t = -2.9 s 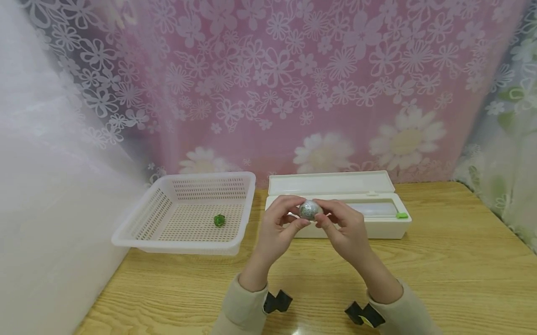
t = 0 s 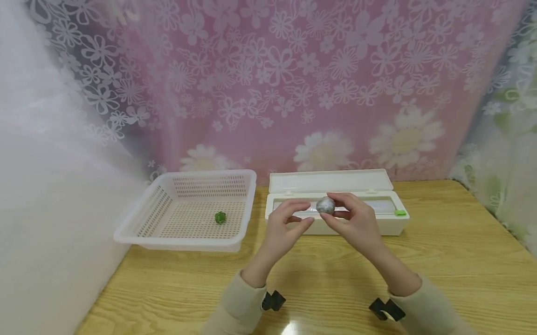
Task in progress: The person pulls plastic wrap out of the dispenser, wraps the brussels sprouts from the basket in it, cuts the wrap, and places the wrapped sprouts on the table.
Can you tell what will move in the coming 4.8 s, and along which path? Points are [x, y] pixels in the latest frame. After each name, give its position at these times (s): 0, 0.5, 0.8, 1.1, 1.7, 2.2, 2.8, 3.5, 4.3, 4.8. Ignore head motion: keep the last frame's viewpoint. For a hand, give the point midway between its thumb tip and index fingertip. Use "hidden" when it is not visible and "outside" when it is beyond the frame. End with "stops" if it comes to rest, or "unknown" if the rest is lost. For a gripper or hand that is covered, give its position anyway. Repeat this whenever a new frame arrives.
plastic-wrapped brussels sprout: [326, 206] [345, 207] [363, 207] [383, 206] [419, 208] [425, 214] [423, 223] [425, 225] [424, 223] hidden
left hand: [318, 213] [304, 219] [296, 222] [288, 225] [280, 230] [279, 234] [279, 233] [282, 231] [285, 223] [293, 215]
right hand: [329, 205] [349, 207] [368, 208] [387, 207] [420, 209] [426, 213] [426, 224] [428, 226] [417, 219] [401, 219]

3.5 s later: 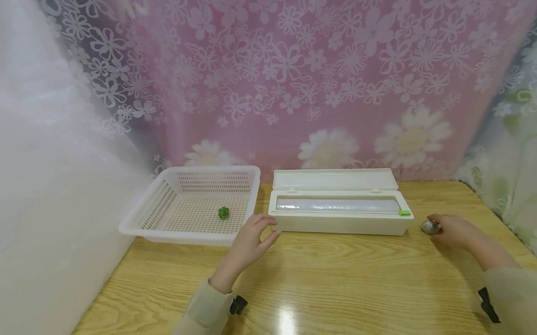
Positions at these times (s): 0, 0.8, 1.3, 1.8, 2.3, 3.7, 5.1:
left hand: [285, 228] [288, 220] [296, 213] [301, 208] [298, 211] [298, 207] [293, 194]
right hand: [433, 228] [422, 220] [406, 220] [387, 213] [387, 215] [389, 208] [397, 195]

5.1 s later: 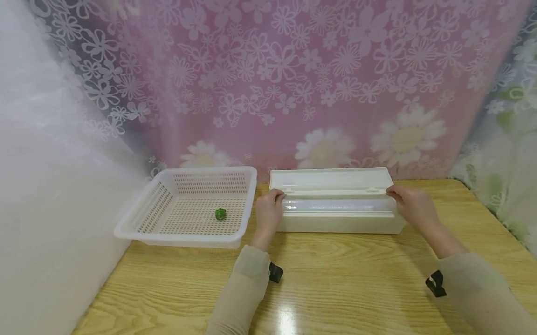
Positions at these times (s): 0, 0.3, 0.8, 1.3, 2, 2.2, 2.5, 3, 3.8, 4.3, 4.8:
clear plastic wrap sheet: [336, 201] [337, 197] [338, 192] [340, 188] [345, 184] [345, 182] [348, 181] [349, 192] [336, 244] [342, 261] [342, 266]
left hand: [290, 194] [289, 189] [288, 182] [286, 173] [283, 165] [282, 164] [280, 164] [277, 183] [278, 253] [291, 302] [289, 320]
right hand: [393, 194] [397, 188] [402, 178] [413, 169] [432, 156] [439, 154] [449, 152] [456, 187] [406, 296] [423, 324] [420, 330]

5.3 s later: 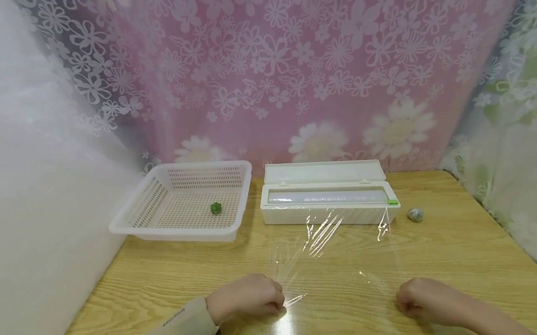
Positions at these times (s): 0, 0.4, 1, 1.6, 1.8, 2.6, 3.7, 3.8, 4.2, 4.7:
left hand: [283, 311] [285, 310] [279, 305] [274, 260] [260, 235] [223, 194] [227, 206] [227, 207] [227, 208] [224, 213]
right hand: [411, 313] [408, 315] [407, 309] [403, 306] stops

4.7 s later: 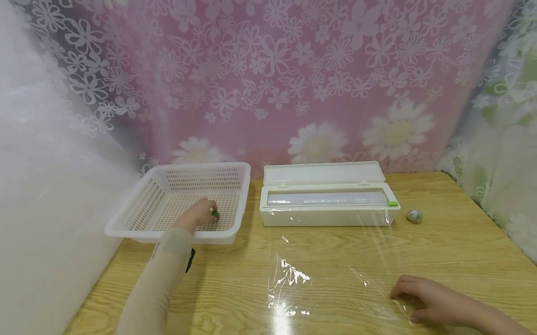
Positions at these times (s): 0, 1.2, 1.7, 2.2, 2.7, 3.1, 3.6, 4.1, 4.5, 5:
green brussels sprout: [214, 214] [227, 188] [292, 225] [327, 273] [333, 292] [332, 294] [332, 291] stops
left hand: [223, 215] [235, 189] [298, 227] [334, 273] [338, 292] [337, 294] [337, 291] [338, 290] [323, 290] [297, 315]
right hand: [403, 308] [403, 307] [403, 307] [403, 307] [403, 307] [403, 307] [397, 304] [395, 327] [394, 324] [398, 325]

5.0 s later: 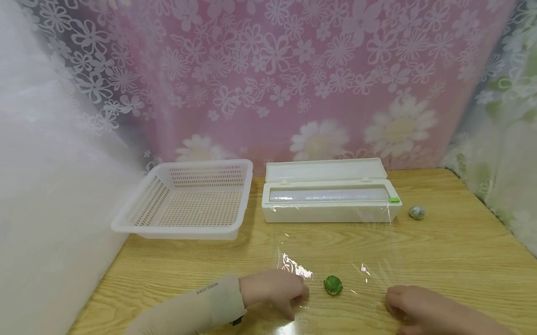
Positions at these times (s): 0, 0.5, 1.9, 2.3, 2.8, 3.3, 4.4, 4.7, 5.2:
green brussels sprout: [333, 285] [333, 285] [333, 285] [328, 275] [327, 270] [330, 277] [330, 268] [328, 266] [329, 264]
clear plastic wrap sheet: [336, 258] [335, 259] [336, 252] [335, 249] [334, 246] [335, 246] [336, 241] stops
left hand: [298, 309] [301, 303] [296, 275] [293, 265] [296, 266] [336, 279] [335, 264] [335, 259] [333, 255]
right hand: [398, 320] [394, 318] [401, 299] [397, 285] [392, 274] [392, 274] [357, 270] [345, 268] [339, 263]

